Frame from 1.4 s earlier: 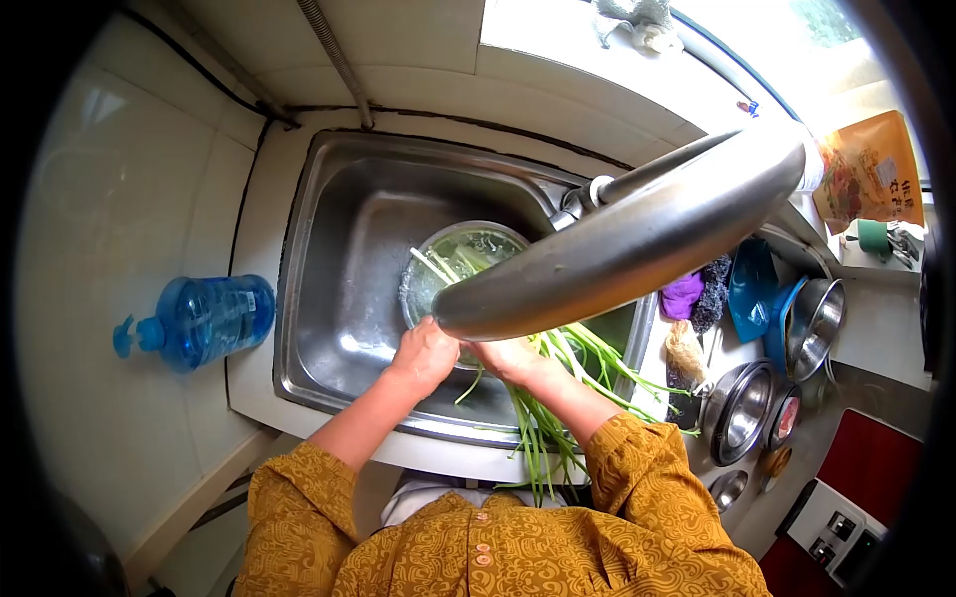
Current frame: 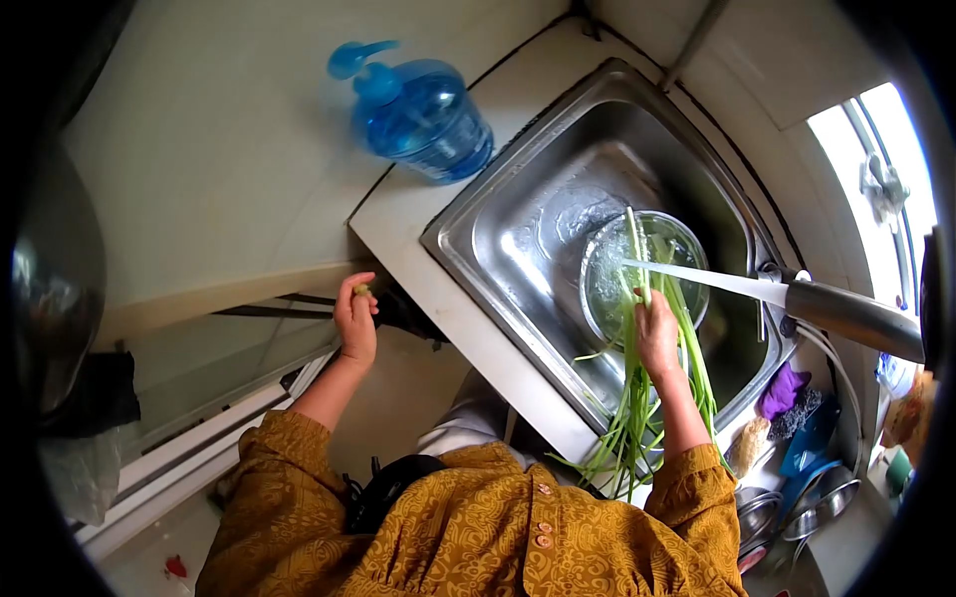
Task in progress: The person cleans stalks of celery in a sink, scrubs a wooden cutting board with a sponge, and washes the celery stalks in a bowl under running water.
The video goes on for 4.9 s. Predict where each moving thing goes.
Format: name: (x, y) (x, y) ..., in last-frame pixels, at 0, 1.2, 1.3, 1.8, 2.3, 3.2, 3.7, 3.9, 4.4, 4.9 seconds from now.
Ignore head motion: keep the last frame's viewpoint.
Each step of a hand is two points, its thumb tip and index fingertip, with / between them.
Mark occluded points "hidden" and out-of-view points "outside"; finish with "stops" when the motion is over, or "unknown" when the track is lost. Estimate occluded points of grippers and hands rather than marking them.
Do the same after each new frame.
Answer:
bunch of celery stalks: (651, 346) (631, 340) (631, 347) (638, 341) (630, 346) (663, 340) (640, 334) (629, 332) (651, 324) (639, 330)
faucet lever handle: (762, 319) (762, 319) (762, 319) (753, 302) (775, 320) stops
left hand: (366, 293)/(377, 278) (634, 277)/(641, 293) (628, 278)/(639, 294) (626, 285)/(629, 291) (635, 278)/(643, 294) (650, 295)/(645, 282) (618, 241)/(632, 264) (622, 239)/(635, 254) (629, 260)/(637, 256) (627, 259)/(606, 260)
right hand: (641, 310)/(641, 293) (633, 285)/(637, 283) (637, 291)/(639, 285) (741, 307)/(736, 297) (631, 315)/(628, 307) (662, 288)/(665, 267) (634, 255)/(646, 245) (622, 260)/(629, 250) (663, 256)/(654, 251) (653, 259)/(662, 262)

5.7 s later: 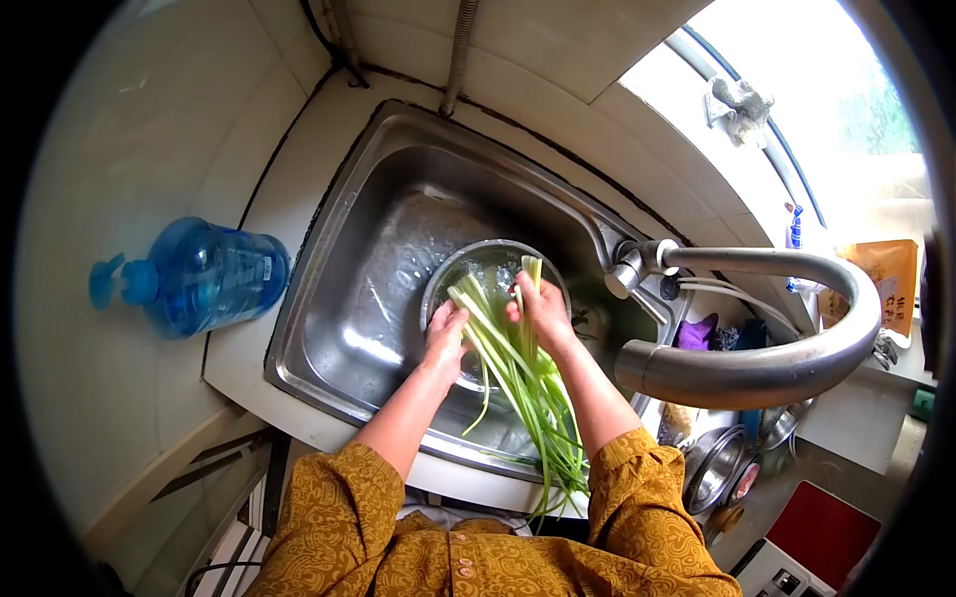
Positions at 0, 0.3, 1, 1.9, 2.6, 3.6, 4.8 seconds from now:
bunch of celery stalks: (523, 370) (513, 375) (524, 361) (515, 376) (467, 307) (403, 295) (516, 385)
left hand: (464, 309)/(461, 298) (453, 303)/(468, 303) (474, 311)/(477, 295) (495, 316)/(493, 313) (443, 285)/(414, 264) (401, 275)/(378, 245) (371, 371)/(360, 251)
right hand: (519, 274)/(512, 286) (481, 303)/(495, 290) (546, 262)/(526, 270) (483, 370)/(496, 332) (434, 316)/(451, 281) (509, 327)/(514, 291) (480, 381)/(502, 350)

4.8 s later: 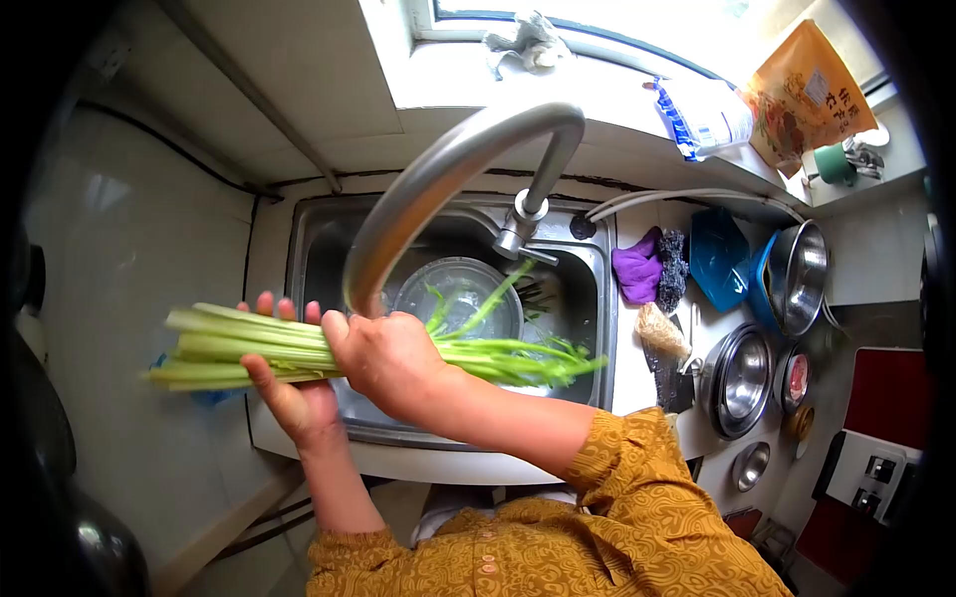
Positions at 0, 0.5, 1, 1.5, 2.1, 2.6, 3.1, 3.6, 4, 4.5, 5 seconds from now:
bunch of celery stalks: (366, 352) (541, 394) (487, 382) (479, 377) (495, 371) (494, 384) (498, 390) (489, 387) (471, 373) (450, 365) (450, 349)
faucet lever handle: (539, 257) (539, 257) (539, 257) (539, 257) (539, 257) (539, 257) (529, 260) (518, 264) stops
left hand: (244, 349)/(249, 307) (483, 341)/(493, 342) (418, 327)/(442, 319) (434, 323)/(450, 325) (431, 329)/(455, 324) (444, 326)/(467, 331) (444, 329)/(455, 319) (438, 329)/(449, 314) (435, 325)/(438, 308) (412, 332)/(415, 311) (414, 333)/(415, 309)
right hand: (357, 359)/(348, 333) (498, 415)/(518, 394) (439, 346)/(443, 299) (437, 336)/(449, 313) (465, 319)/(482, 298) (456, 351)/(457, 331) (510, 288)/(512, 259) (518, 273)/(531, 277) (474, 310)/(489, 260) (416, 305)/(412, 293) (420, 298)/(419, 292)

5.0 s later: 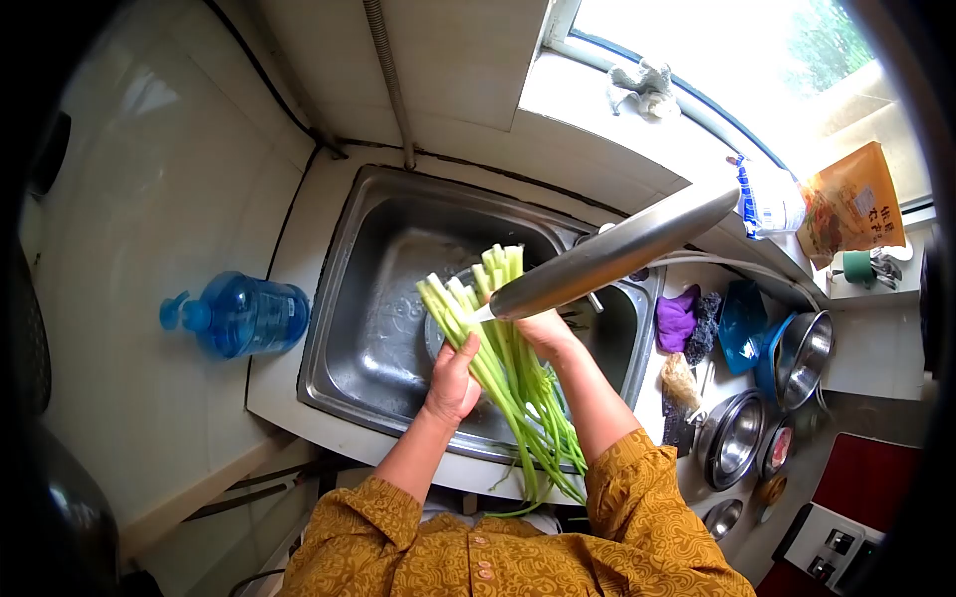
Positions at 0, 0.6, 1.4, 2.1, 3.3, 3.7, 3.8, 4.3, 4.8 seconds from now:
bunch of celery stalks: (508, 358) (520, 360) (534, 367) (540, 376) (425, 315) (361, 290) (418, 301) (463, 329) (409, 326)
left hand: (477, 334)/(479, 310) (498, 345)/(484, 303) (544, 343)/(526, 298) (533, 337)/(514, 308) (403, 285)/(367, 244) (319, 250)/(281, 203) (351, 254)/(315, 209) (472, 299)/(439, 249) (391, 303)/(363, 254)
right hand: (491, 301)/(486, 294) (496, 303)/(490, 294) (536, 291)/(513, 272) (489, 314)/(494, 266) (465, 356)/(471, 315) (514, 377)/(522, 346) (525, 374)/(553, 334) (484, 327)/(466, 300) (522, 374)/(518, 342)

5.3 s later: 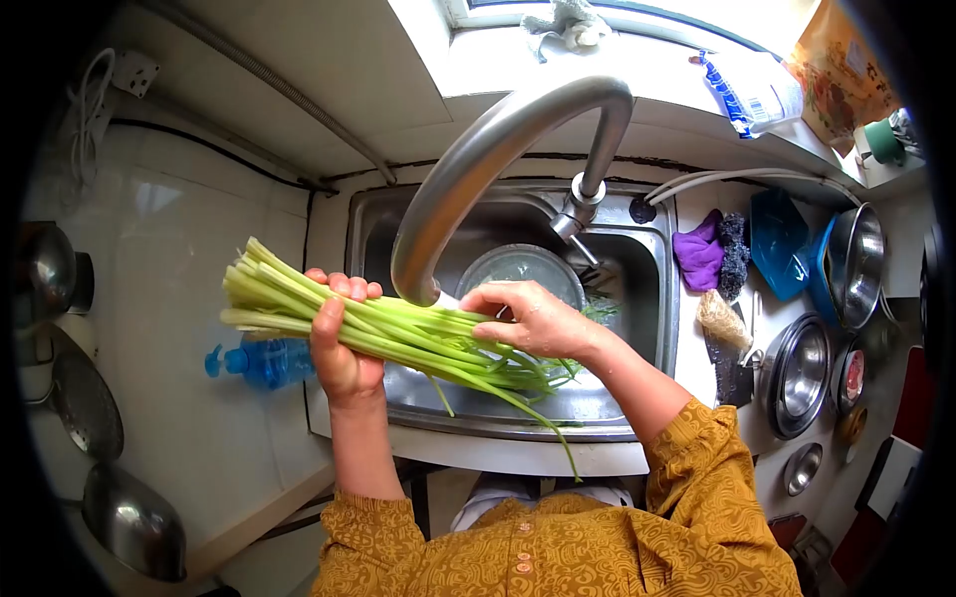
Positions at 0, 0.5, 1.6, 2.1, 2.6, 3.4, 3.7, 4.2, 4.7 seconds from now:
bunch of celery stalks: (400, 328) (420, 331) (385, 333) (386, 333) (392, 328) (395, 322) (376, 322) (389, 323) (374, 307)
left hand: (339, 302)/(323, 276) (362, 291)/(347, 270) (316, 296)/(306, 276) (324, 293)/(312, 273) (343, 294)/(327, 272) (371, 298)/(343, 267) (338, 296)/(312, 266) (354, 293)/(332, 267) (307, 280)/(292, 257)
right hand: (480, 335)/(468, 316) (459, 317)/(467, 306) (489, 348)/(488, 334) (502, 355)/(496, 352) (474, 339)/(472, 336) (475, 334)/(470, 324) (513, 342)/(512, 339) (452, 317)/(461, 310) (491, 353)/(483, 305)

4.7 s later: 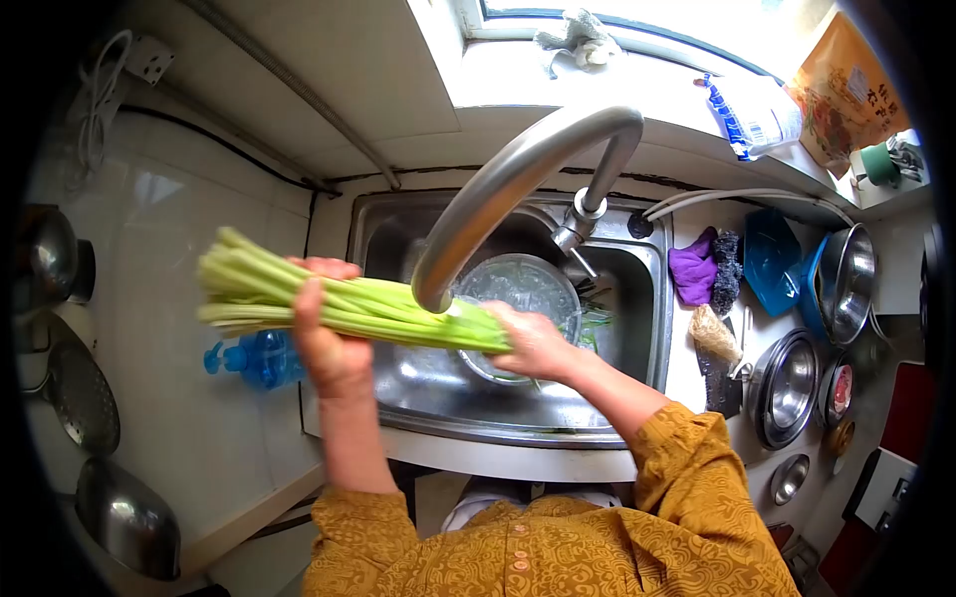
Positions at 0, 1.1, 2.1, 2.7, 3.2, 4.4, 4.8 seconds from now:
bunch of celery stalks: (381, 310) (475, 322) (458, 365) (460, 367) (474, 363) (488, 364) (477, 368)
round steel washing bowl: (517, 316) (517, 316) (517, 318) (504, 315) (500, 313) (476, 340) (476, 340)
left hand: (320, 282)/(304, 258) (449, 297)/(437, 257) (454, 344)/(441, 322) (449, 347)/(440, 321) (463, 336)/(458, 320) (494, 343)/(490, 317) (480, 357)/(477, 320)
right hand: (491, 359)/(485, 312) (485, 355)/(483, 327) (564, 331)/(579, 304) (505, 326)/(475, 301) (549, 313)/(558, 289) (524, 310)/(526, 304) (550, 241)/(534, 250)

